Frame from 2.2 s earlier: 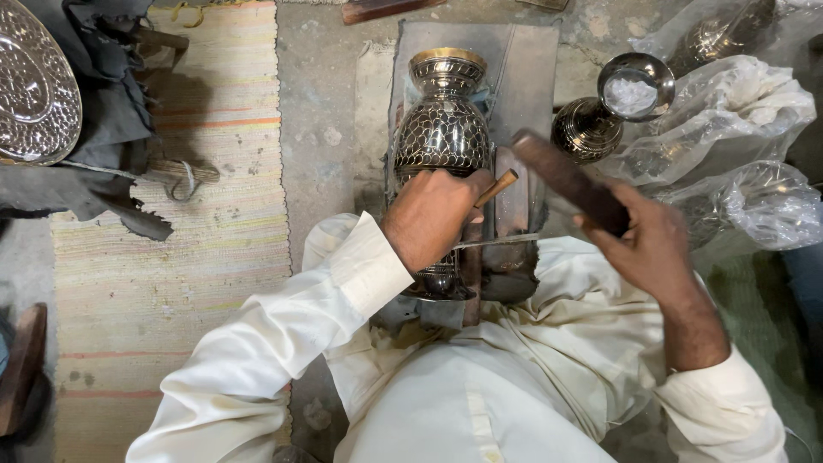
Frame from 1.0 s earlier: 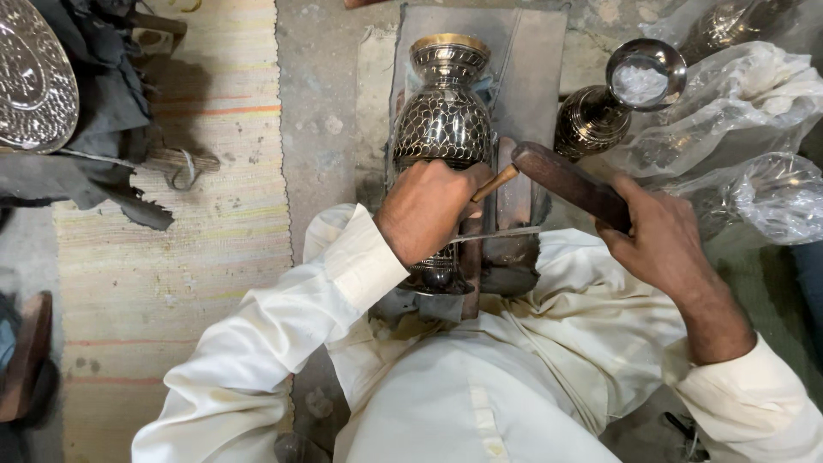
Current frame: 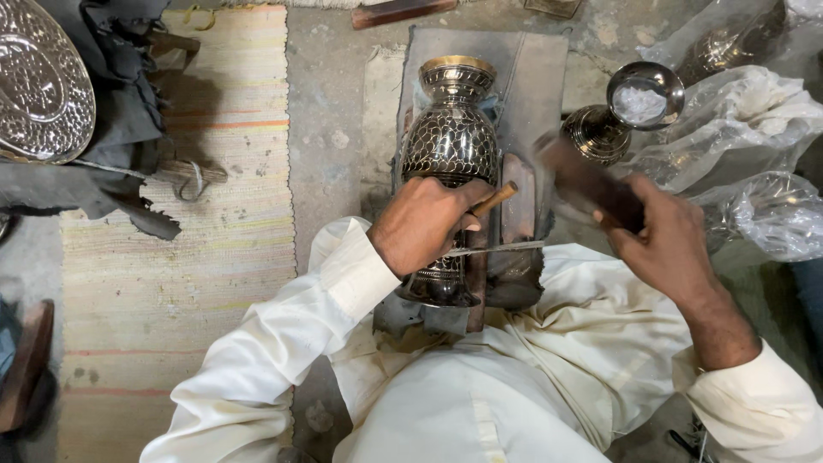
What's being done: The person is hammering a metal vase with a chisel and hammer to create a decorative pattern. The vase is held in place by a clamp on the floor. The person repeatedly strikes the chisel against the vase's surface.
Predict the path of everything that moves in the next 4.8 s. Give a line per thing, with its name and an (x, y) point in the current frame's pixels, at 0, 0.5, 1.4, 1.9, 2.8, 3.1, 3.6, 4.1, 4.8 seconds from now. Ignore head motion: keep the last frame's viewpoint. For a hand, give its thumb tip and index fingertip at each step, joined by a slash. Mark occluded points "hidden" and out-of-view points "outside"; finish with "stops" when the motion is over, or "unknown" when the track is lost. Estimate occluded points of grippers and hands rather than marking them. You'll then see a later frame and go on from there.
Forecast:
small wooden-handled chisel: (494, 201) (492, 200) (490, 197) (487, 195) (479, 195) (478, 194) (474, 196) (465, 197) (462, 194)
dark wooden mallet stick: (602, 188) (605, 185) (608, 178) (611, 167) (601, 139) (611, 110) (599, 129) (596, 128) (591, 119)
left hand: (477, 227)/(490, 193) (478, 224)/(488, 193) (481, 221)/(486, 185) (475, 218)/(481, 184) (471, 223)/(474, 186) (469, 220)/(473, 184) (468, 218)/(471, 181) (466, 220)/(464, 190) (464, 219)/(464, 188)
right hand: (605, 222)/(622, 200) (613, 222)/(617, 189) (624, 199)/(630, 163) (624, 193)/(633, 153) (631, 162)/(628, 126) (628, 159)/(618, 125) (626, 153)/(619, 119) (608, 147)/(590, 107) (602, 130)/(583, 102)

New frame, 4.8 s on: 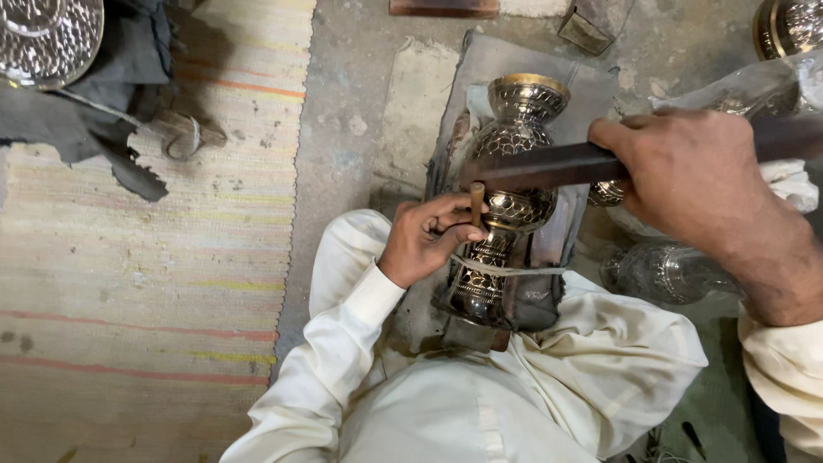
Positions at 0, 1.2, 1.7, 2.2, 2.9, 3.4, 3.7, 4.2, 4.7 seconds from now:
small wooden-handled chisel: (477, 205) (543, 220) (536, 212) (530, 205) (527, 206) stops
dark wooden mallet stick: (617, 157) (616, 233) (627, 229) (623, 232) (630, 218) (628, 223) (631, 232) (641, 217) (640, 216)
left hand: (475, 229)/(481, 199) (521, 231)/(545, 212) (511, 229)/(531, 207) (508, 223)/(529, 196) (505, 225)/(524, 198) (505, 224)/(526, 196) (502, 223)/(530, 196) (504, 223)/(524, 198) (501, 226)/(519, 197)
right hand: (626, 169)/(614, 139) (595, 271)/(613, 250) (631, 259)/(652, 224) (630, 257)/(643, 217) (631, 242)/(655, 227) (628, 251)/(645, 223) (638, 242)/(656, 221) (642, 239)/(667, 218) (644, 244)/(659, 217)

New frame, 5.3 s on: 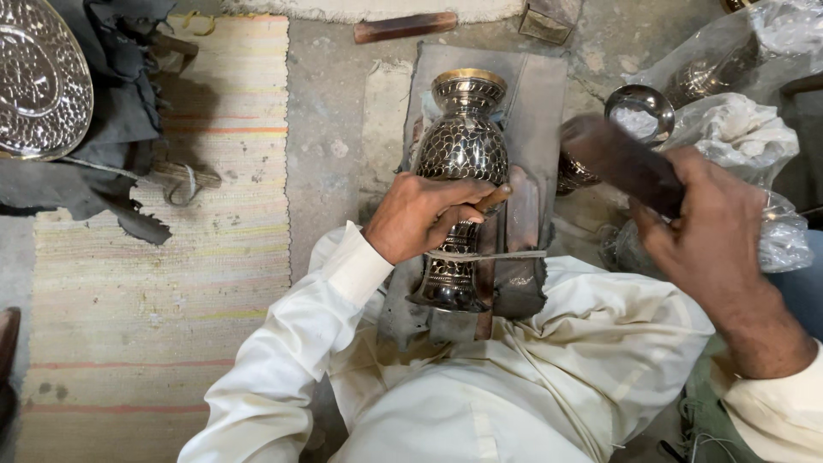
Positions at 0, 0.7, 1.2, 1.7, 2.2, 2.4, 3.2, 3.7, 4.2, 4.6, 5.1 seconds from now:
small wooden-handled chisel: (491, 199) (487, 200) (478, 200) (476, 197) (464, 203) (460, 202) (451, 201) (452, 201) (450, 203) (413, 206) (424, 245)
dark wooden mallet stick: (637, 170) (637, 181) (631, 177) (614, 155) (620, 159) (621, 158) (593, 128) (601, 134) (598, 127) (609, 146) (510, 299)
engraved metal vase with brass rim: (460, 165) (460, 165) (460, 165) (460, 165) (460, 165) (460, 165) (460, 165) (460, 165) (460, 165) (460, 165) (464, 184)
left hand: (470, 215)/(490, 184) (472, 219)/(477, 189) (470, 216)/(475, 187) (462, 214)/(471, 183) (459, 213)/(466, 194) (454, 215)/(457, 191) (448, 213)/(452, 191) (451, 214)/(453, 193) (450, 215)/(452, 195) (425, 209)/(418, 206) (435, 255)/(429, 238)
right hand: (640, 205)/(646, 167) (636, 189)/(638, 155) (632, 189)/(630, 150) (629, 178)/(622, 137) (623, 177)/(606, 127) (618, 178)/(598, 135) (610, 157)/(600, 118) (592, 143)/(580, 107) (585, 134)/(565, 107) (614, 172)/(592, 131) (496, 332)/(509, 295)

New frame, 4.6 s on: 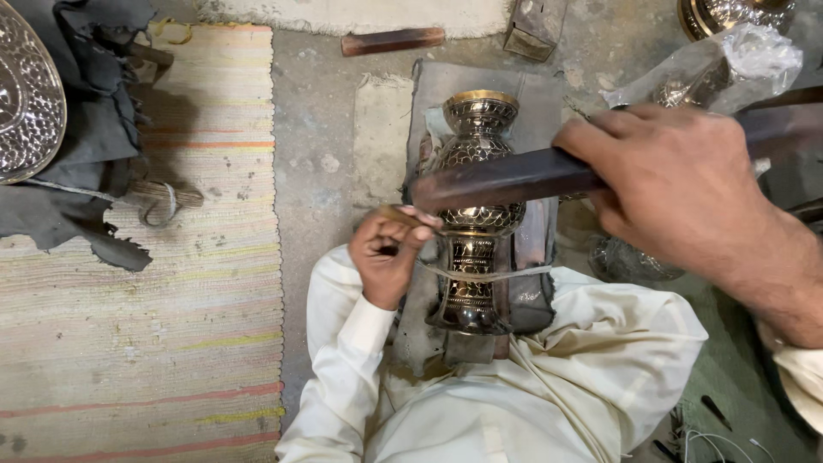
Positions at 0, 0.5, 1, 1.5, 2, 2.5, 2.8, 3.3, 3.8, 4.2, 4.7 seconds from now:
small wooden-handled chisel: (411, 221) (422, 261) (402, 230) (403, 191) (522, 191) (524, 192) (523, 192) (517, 191) (513, 191) (509, 188) (504, 188)
dark wooden mallet stick: (604, 162) (507, 310) (497, 268) (537, 282) (568, 236) (595, 244) (659, 229) (612, 217) (621, 205) stops
engraved metal vase with brass rim: (478, 208) (477, 201) (477, 186) (478, 163) stops
thin grey strap: (486, 277) (486, 277) (486, 277) (486, 260) stops
left hand: (423, 224)/(416, 222) (435, 270)/(427, 253) (417, 243)/(409, 221) (418, 213)/(411, 177) (504, 209)/(519, 178) (500, 207)/(520, 179) (499, 210)/(515, 180) (484, 199)/(508, 178) (489, 203)/(500, 180) (485, 202)/(491, 178) (488, 202)/(504, 170)
right hand: (610, 187)/(588, 147) (495, 344)/(505, 306) (475, 311)/(479, 286) (501, 296)/(509, 291) (546, 268)/(561, 251) (599, 257)/(610, 222) (621, 238)/(661, 209) (624, 244)/(648, 209) (628, 238)/(642, 200) (635, 235)/(645, 195) (638, 225)/(649, 189)

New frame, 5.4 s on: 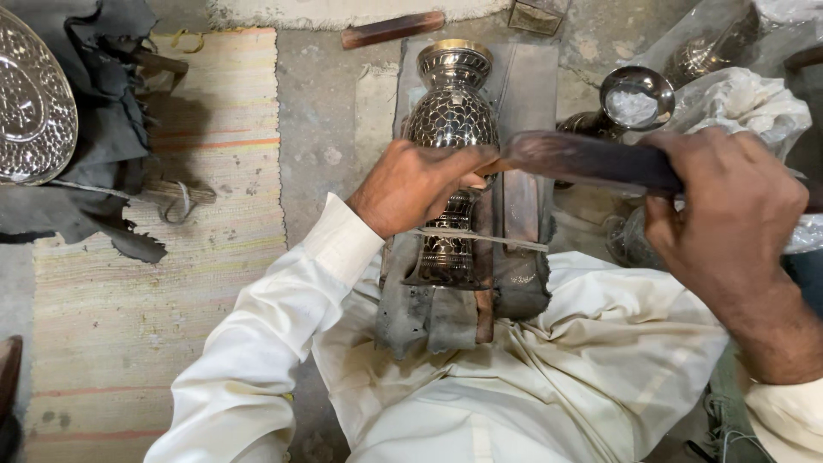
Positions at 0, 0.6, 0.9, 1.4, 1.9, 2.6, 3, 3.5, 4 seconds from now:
small wooden-handled chisel: (494, 166) (485, 165) (486, 164) (476, 163) (468, 164) (462, 164) (461, 164) (454, 173) hidden
dark wooden mallet stick: (640, 167) (634, 165) (650, 143) (633, 153) (631, 141) (627, 124) (630, 123) (613, 129) (605, 118)
left hand: (457, 175)/(491, 147) (454, 175)/(483, 148) (451, 170)/(480, 149) (455, 175)/(468, 148) (441, 173)/(465, 145) (437, 177)/(451, 147) (431, 178)/(448, 153) (446, 178)/(449, 154) (425, 176)/(441, 160)
right hand: (658, 185)/(662, 142) (661, 181)/(660, 141) (657, 171)/(657, 126) (644, 164)/(649, 122) (653, 164)/(648, 112) (635, 152)/(637, 102) (644, 144)/(626, 84) (651, 153)/(623, 90) (639, 131)/(621, 84)

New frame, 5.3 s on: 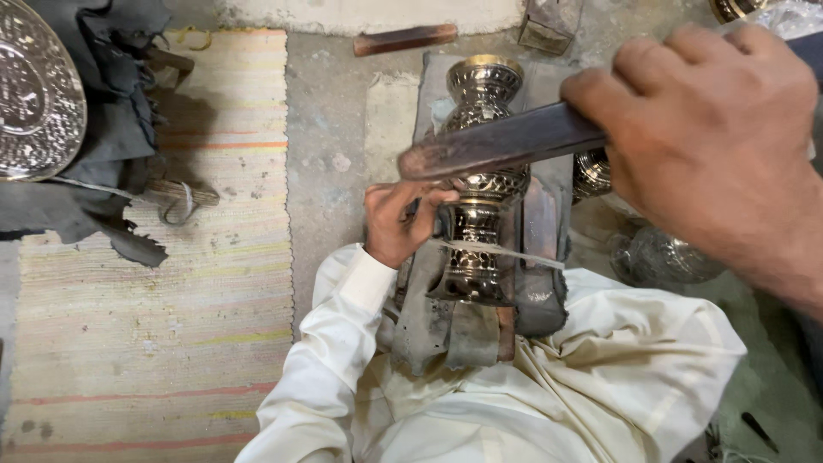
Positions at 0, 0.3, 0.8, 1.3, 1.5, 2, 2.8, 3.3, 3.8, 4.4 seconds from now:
small wooden-handled chisel: hidden (440, 182) (441, 189) (441, 185) (443, 186) (434, 183) (432, 250) (407, 234) (387, 215) (509, 209)
dark wooden mallet stick: (592, 121) (588, 113) (575, 118) (570, 111) (566, 115) (569, 115) (530, 276) (547, 255) (565, 257) (561, 276)
engraved metal vase with brass rim: (482, 180) (482, 180) (482, 180) (482, 180) (482, 180) (482, 180) (477, 181) (461, 179) stops
thin grey strap: (496, 250) (496, 250) (496, 250) (496, 250) (496, 250) (496, 250) (496, 250) (474, 250) (471, 260) (490, 267)
left hand: (434, 189)/(443, 168) (446, 190)/(442, 176) (443, 192)/(437, 181) (449, 192)/(444, 179) (446, 194)/(442, 182) (434, 193)/(427, 183) (444, 265)/(444, 238) (404, 256)/(410, 236) (395, 234)/(394, 217) (501, 236)/(506, 202)
right hand: (615, 124)/(590, 87) (603, 133)/(582, 75) (583, 116)/(558, 93) (573, 98)/(553, 82) (575, 105)/(550, 87) (584, 115)/(561, 88) (499, 321)/(505, 303) (506, 290)/(512, 255) (533, 272)/(529, 262) (550, 296)/(542, 276)

